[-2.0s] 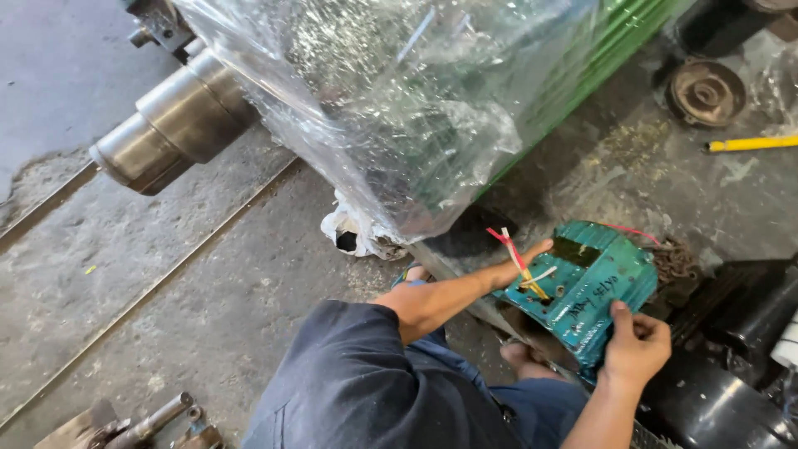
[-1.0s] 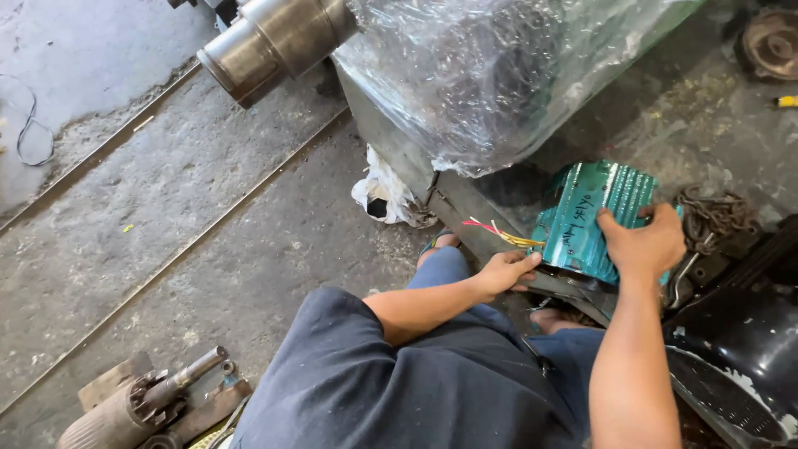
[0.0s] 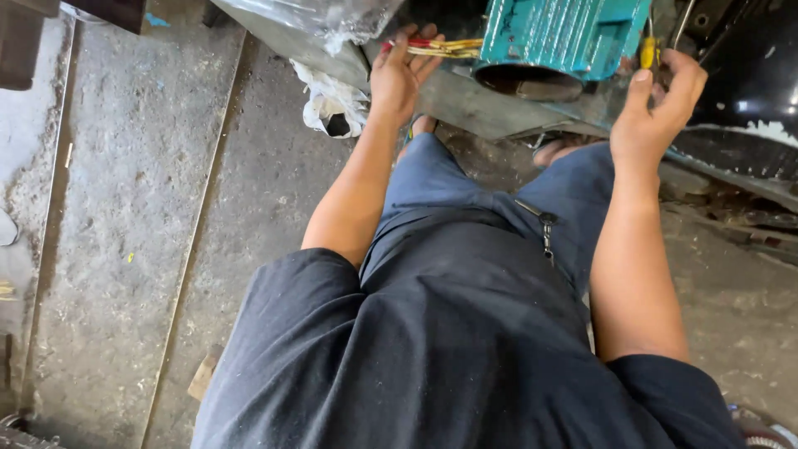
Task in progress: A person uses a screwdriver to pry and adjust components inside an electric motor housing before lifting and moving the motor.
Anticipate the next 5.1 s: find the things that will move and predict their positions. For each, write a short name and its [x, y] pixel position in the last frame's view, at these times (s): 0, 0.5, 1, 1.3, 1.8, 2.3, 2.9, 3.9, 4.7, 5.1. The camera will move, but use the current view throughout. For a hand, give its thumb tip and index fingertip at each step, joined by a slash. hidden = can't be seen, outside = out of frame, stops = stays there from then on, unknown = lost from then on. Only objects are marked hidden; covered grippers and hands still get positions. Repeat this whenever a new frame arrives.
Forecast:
yellow-handled screwdriver: [648, 50] [642, 57] [638, 62] [636, 65] [576, 169] [537, 165] [516, 155] [496, 152] stops
left hand: [402, 34]/[415, 30] [363, 63]/[357, 47] [451, 171]/[438, 160] [411, 154]/[400, 174] [541, 147]/[536, 146] [531, 127]/[543, 129] [523, 112]/[529, 123] [501, 106]/[508, 120] [499, 109]/[506, 123] [494, 109]/[501, 120]
right hand: [649, 70]/[661, 53] [598, 118]/[638, 73] [622, 109]/[643, 51] [604, 115]/[621, 75] [578, 206]/[580, 161] [536, 184]/[540, 156] [511, 164]/[528, 128] [491, 162]/[507, 125] [487, 165]/[504, 127] [483, 158]/[501, 124]

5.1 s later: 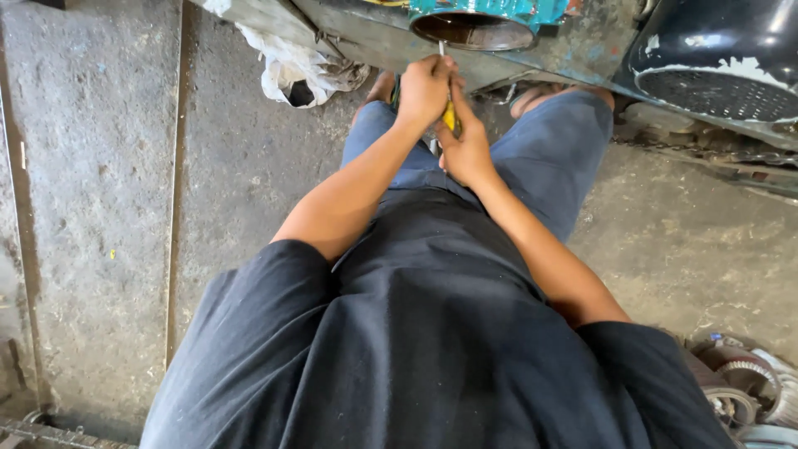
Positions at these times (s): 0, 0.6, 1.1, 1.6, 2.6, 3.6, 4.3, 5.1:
yellow-handled screwdriver: [449, 110] [465, 114] [455, 114] [450, 111] [450, 113] [460, 115] [453, 108] [447, 105]
left hand: [446, 60]/[456, 72] [457, 70]/[472, 75] [453, 62]/[466, 71] [446, 59]/[452, 85] [447, 64]/[439, 93] [462, 67]/[470, 73] [450, 57]/[442, 88] [446, 58]/[438, 85]
right hand: [437, 120]/[454, 78] [451, 120]/[469, 82] [449, 126]/[457, 83] [439, 121]/[453, 77] [436, 122]/[458, 80] [449, 125]/[468, 85] [442, 122]/[458, 76] [440, 115]/[450, 78]

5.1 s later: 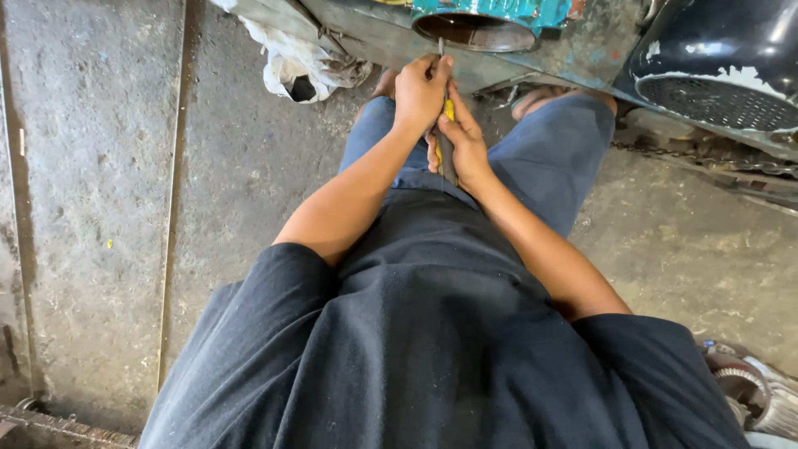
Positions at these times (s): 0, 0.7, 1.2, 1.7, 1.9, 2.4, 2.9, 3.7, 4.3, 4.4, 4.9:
yellow-handled screwdriver: [448, 106] [448, 110] [450, 111] [458, 112] [445, 108] [444, 108] [448, 107] [435, 101] [450, 116] [464, 124] [490, 110]
left hand: [447, 58]/[439, 85] [451, 63]/[457, 79] [450, 63]/[463, 71] [456, 67]/[471, 72] [440, 61]/[455, 66] [436, 60]/[451, 68] [445, 61]/[458, 70] [427, 53]/[442, 61] [451, 77]/[450, 94] [459, 78]/[450, 98] [483, 69]/[494, 90]
right hand: [440, 116]/[451, 79] [438, 120]/[456, 83] [438, 125]/[459, 80] [450, 124]/[469, 86] [436, 123]/[454, 83] [436, 124]/[449, 82] [438, 119]/[453, 82] [429, 118]/[439, 75] [442, 138]/[451, 101] [454, 147]/[475, 102] [494, 123]/[504, 83]

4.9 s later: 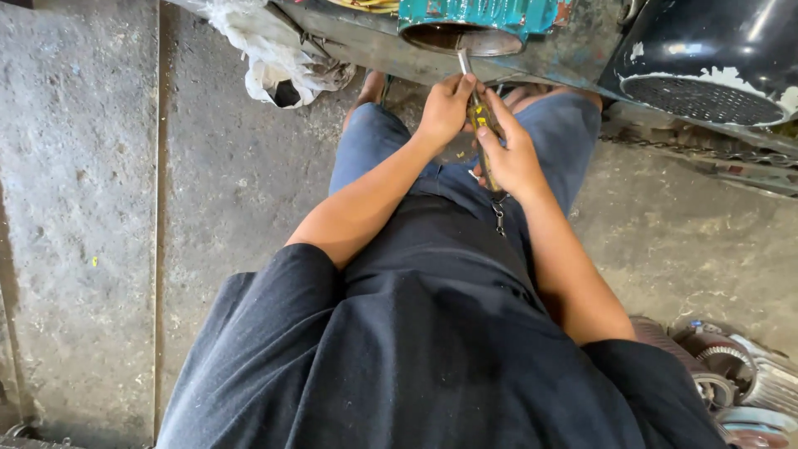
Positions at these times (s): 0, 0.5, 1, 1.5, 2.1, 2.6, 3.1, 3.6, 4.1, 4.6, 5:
yellow-handled screwdriver: [479, 115] [498, 84] [488, 72] [496, 77] [486, 81] [497, 84] [492, 71] [505, 72] [504, 67] [495, 68] [505, 70]
left hand: [470, 74]/[481, 93] [476, 58]/[492, 70] [466, 50]/[479, 61] [475, 57]/[486, 64] [467, 56]/[477, 72] [482, 58]/[489, 70] [472, 42]/[483, 58] [484, 46]/[497, 61] [487, 39]/[506, 71] [473, 42]/[490, 65] [481, 48]/[506, 71]
right hand: [483, 128]/[491, 88] [509, 107]/[499, 77] [498, 92]/[487, 65] [509, 97]/[497, 66] [498, 105]/[489, 71] [507, 108]/[499, 74] [500, 88]/[491, 58] [515, 88]/[503, 57] [517, 86]/[506, 53] [503, 84]/[492, 53] [522, 83]/[502, 55]

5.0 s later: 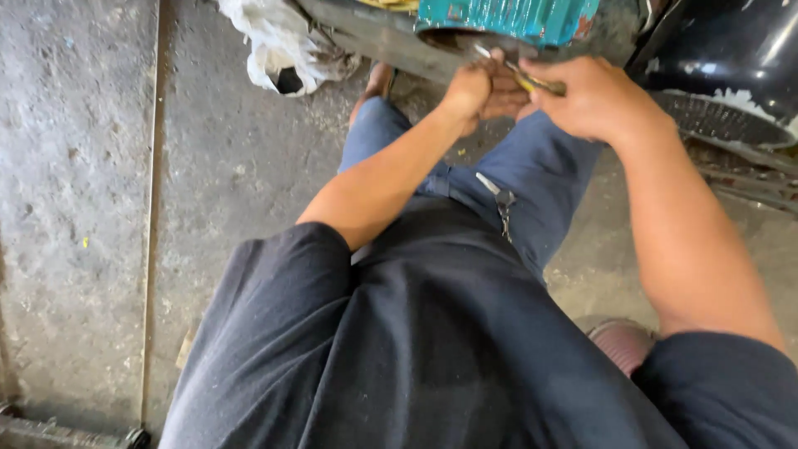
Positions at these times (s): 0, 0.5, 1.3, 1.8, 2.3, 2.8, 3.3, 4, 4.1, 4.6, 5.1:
yellow-handled screwdriver: [521, 76] [510, 74] [493, 75] [512, 72] [496, 76] [502, 70] [518, 85] [527, 81] [504, 76] [498, 84] [505, 81]
left hand: [498, 52]/[520, 76] [487, 53]/[502, 66] [468, 52]/[474, 78] [489, 50]/[506, 77] [471, 48]/[482, 69] [477, 53]/[490, 69] [502, 58]/[515, 87] [510, 59]/[529, 88] [484, 50]/[497, 71] [482, 57]/[494, 78] [487, 57]/[501, 81]
right hand: [539, 92]/[521, 62] [523, 94]/[511, 62] [507, 94]/[494, 64] [525, 91]/[511, 61] [507, 93]/[496, 62] [514, 90]/[504, 58] [530, 106]/[517, 74] [546, 101]/[529, 74] [519, 94]/[503, 67] [515, 106]/[499, 68] [521, 103]/[502, 69]

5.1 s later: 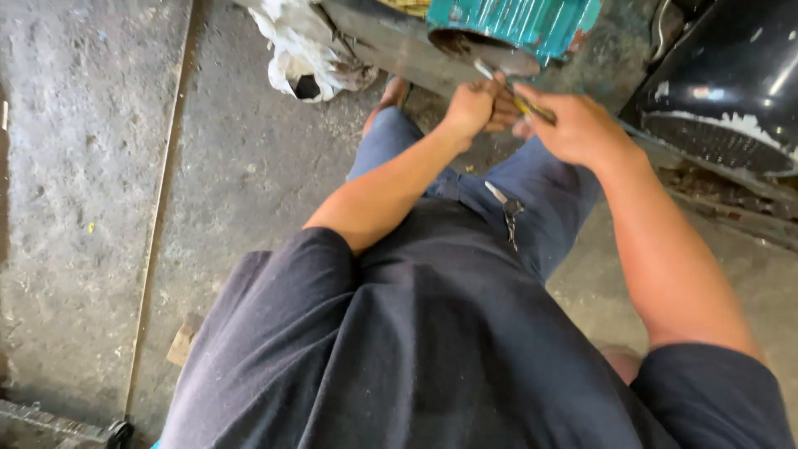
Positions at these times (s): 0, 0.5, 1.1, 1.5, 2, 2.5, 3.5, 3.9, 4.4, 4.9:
yellow-handled screwdriver: [516, 96] [505, 93] [498, 91] [505, 101] [496, 101] [493, 98] [484, 96] [492, 101] [483, 90] [508, 94]
left hand: [500, 74]/[512, 97] [493, 68]/[500, 93] [486, 62]/[492, 87] [495, 74]/[499, 100] [489, 72]/[490, 96] [487, 66]/[485, 93] [476, 65]/[474, 94] [481, 71]/[482, 99] [475, 59]/[472, 88] [496, 67]/[500, 94]
right hand: [530, 115]/[514, 83] [518, 112]/[505, 78] [507, 111]/[498, 76] [515, 121]/[505, 89] [503, 123]/[501, 87] [499, 120]/[501, 84] [490, 117]/[490, 80] [498, 120]/[495, 86] [489, 111]/[488, 73] [517, 115]/[511, 81]

